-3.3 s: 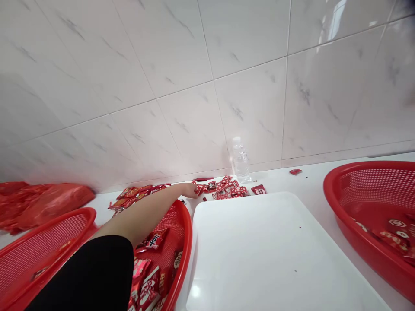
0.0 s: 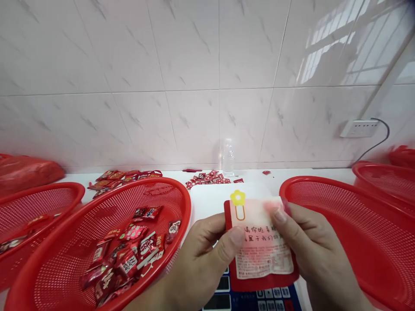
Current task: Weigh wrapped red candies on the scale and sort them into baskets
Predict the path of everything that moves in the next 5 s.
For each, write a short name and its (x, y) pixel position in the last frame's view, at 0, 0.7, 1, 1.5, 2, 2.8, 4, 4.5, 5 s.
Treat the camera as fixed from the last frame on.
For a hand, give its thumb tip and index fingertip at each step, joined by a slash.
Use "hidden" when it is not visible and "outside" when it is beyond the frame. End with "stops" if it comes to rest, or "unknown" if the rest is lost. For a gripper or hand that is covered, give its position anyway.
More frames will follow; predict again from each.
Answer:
red and cream pouch with yellow flower: (261, 242) (266, 255) (249, 258) (262, 258) (251, 252) (248, 247) (247, 250) (249, 256) (250, 244)
left hand: (243, 233)/(260, 219) (238, 216)/(260, 229) unknown
right hand: (266, 219)/(256, 228) (268, 218)/(255, 196) (268, 224)/(270, 221) (266, 214)/(262, 204) (248, 245)/(233, 229) (249, 244)/(232, 230) (246, 255)/(237, 246) (251, 246)/(237, 229) (250, 238)/(244, 231)

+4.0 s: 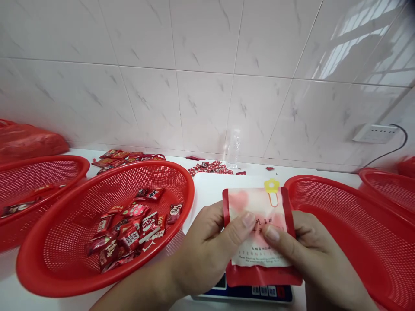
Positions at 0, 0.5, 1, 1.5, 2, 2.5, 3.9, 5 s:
red and cream pouch with yellow flower: (260, 236) (262, 241) (262, 230) (265, 235) (260, 230) (269, 219) (263, 216) (254, 223)
left hand: (259, 217)/(282, 231) (258, 217)/(285, 227) (259, 221)/(258, 224) (258, 215)/(264, 222) (248, 207)/(247, 188) (233, 186)/(246, 187) (263, 224)/(270, 209) (246, 203)/(251, 195)
right hand: (258, 241)/(247, 231) (264, 232)/(250, 214) (261, 224)/(255, 218) (267, 213)/(261, 217) (273, 212)/(268, 229) (280, 201)/(272, 197) (267, 219)/(263, 199) (259, 209)/(248, 199)

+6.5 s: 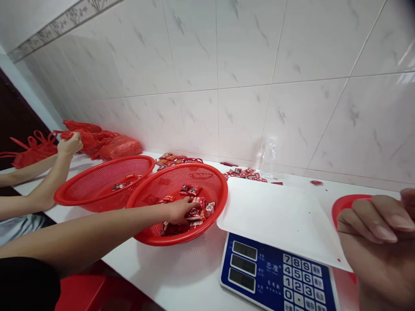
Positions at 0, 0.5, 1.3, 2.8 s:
small handful of red wrapped candies: hidden (194, 198) (282, 197) hidden
left hand: (187, 226)/(199, 207) (195, 202)/(194, 201) (294, 173)/(288, 167) (194, 205)/(194, 207)
right hand: outside/(405, 199) (388, 206)/(364, 189) (298, 185)/(287, 178) outside/(414, 174)

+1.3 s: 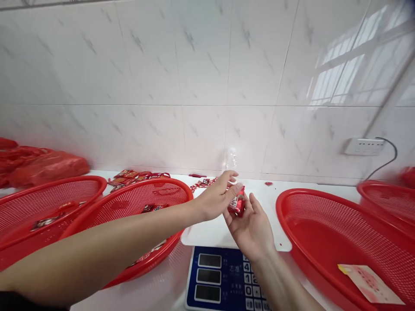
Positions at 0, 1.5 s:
left hand: (241, 183)/(240, 178) (158, 230)/(159, 232)
right hand: (248, 192)/(240, 187) (314, 189)/(307, 175)

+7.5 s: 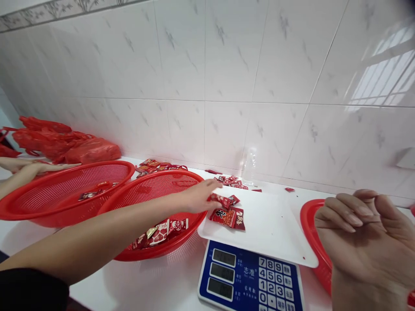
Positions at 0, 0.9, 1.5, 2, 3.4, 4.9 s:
bunch of red candy packets: (229, 216) (241, 221) (245, 223) (248, 225) (249, 226) (250, 233)
red patterned candy packet: (220, 200) hidden hidden hidden hidden (234, 210)
left hand: (219, 203)/(221, 189) (264, 222)/(256, 198) (265, 232)/(262, 208) (266, 238)/(264, 210) (266, 223)/(261, 208) (159, 215)/(159, 212)
right hand: (374, 202)/(370, 200) (376, 200)/(371, 199) (381, 199)/(375, 199) (385, 202)/(376, 200) (376, 201)/(368, 200) unknown

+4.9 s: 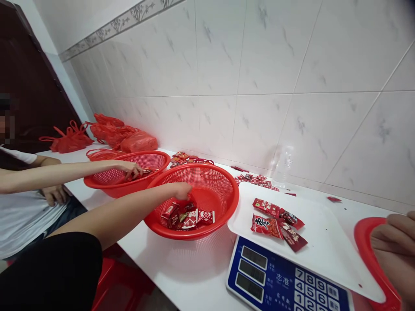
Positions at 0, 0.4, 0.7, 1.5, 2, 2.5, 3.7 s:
red candy with gold lettering: hidden (249, 194) (301, 226) (295, 212) (300, 220) (299, 217) (314, 227)
left hand: (190, 199)/(189, 196) (252, 202)/(252, 192) (315, 244)/(322, 224) (304, 213)/(299, 225) (304, 214)/(296, 231) (299, 210)/(298, 226) (309, 227)/(312, 226)

